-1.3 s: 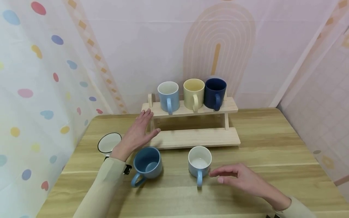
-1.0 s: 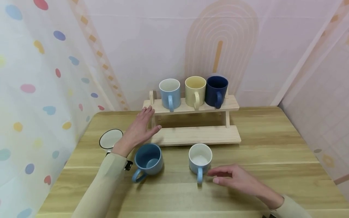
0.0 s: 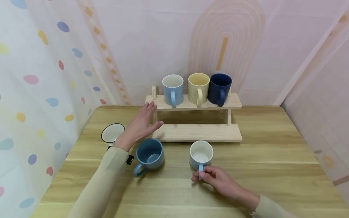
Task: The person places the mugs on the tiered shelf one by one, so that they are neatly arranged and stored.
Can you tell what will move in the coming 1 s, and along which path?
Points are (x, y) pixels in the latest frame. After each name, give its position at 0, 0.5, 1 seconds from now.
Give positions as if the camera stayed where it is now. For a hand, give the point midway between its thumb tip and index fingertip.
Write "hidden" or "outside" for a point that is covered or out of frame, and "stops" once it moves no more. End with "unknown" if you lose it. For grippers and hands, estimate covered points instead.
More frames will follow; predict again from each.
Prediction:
light blue mug with white interior: (201, 156) (203, 154) (210, 147)
right hand: (189, 174) (198, 168) (205, 162)

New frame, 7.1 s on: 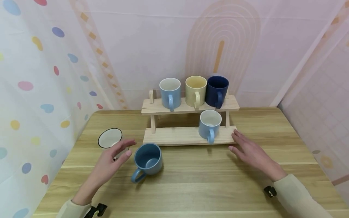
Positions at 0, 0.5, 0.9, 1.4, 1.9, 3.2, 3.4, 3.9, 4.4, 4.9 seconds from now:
wide teal blue mug: (149, 159) (149, 159) (149, 159) (149, 159) (149, 159) (156, 154) (159, 152) (169, 142) (176, 132) (180, 127)
left hand: (126, 145) (123, 156) (125, 165) (130, 171) (134, 174) (139, 171) (142, 169) (154, 160) (165, 150) (173, 144)

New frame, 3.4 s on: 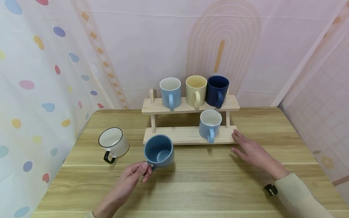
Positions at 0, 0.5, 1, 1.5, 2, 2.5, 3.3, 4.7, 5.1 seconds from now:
wide teal blue mug: (159, 151) (169, 141) (176, 132) (180, 127) (183, 125) (186, 125) stops
left hand: (142, 168) (154, 159) (165, 150) (173, 144) (177, 140) (182, 137) (186, 134) (177, 141) (164, 143)

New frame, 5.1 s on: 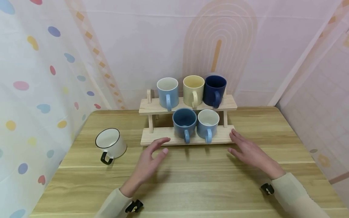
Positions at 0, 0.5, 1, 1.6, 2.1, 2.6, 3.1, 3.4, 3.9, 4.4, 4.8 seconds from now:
white mug with black rim and handle: (111, 144) (111, 144) (111, 144) (111, 144) (111, 144) (111, 144) (111, 143) (111, 143) (111, 143) (110, 138) (118, 134)
left hand: (161, 144) (142, 143) (117, 140) (96, 143) (89, 148) (91, 151) (100, 152) (104, 152) (102, 153) (102, 150) (110, 148)

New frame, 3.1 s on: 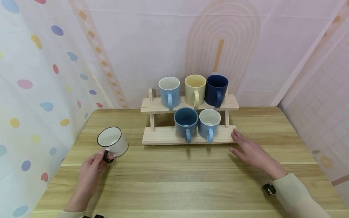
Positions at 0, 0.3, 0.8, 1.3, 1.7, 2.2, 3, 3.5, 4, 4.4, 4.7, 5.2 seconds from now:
white mug with black rim and handle: (112, 142) (112, 142) (113, 141) (111, 137) (119, 133) (132, 129) (149, 127) (157, 127) (160, 126) stops
left hand: (102, 151) (106, 150) (104, 151) (104, 149) (111, 146) (123, 142) (140, 140) (147, 139) (151, 137) (153, 136) stops

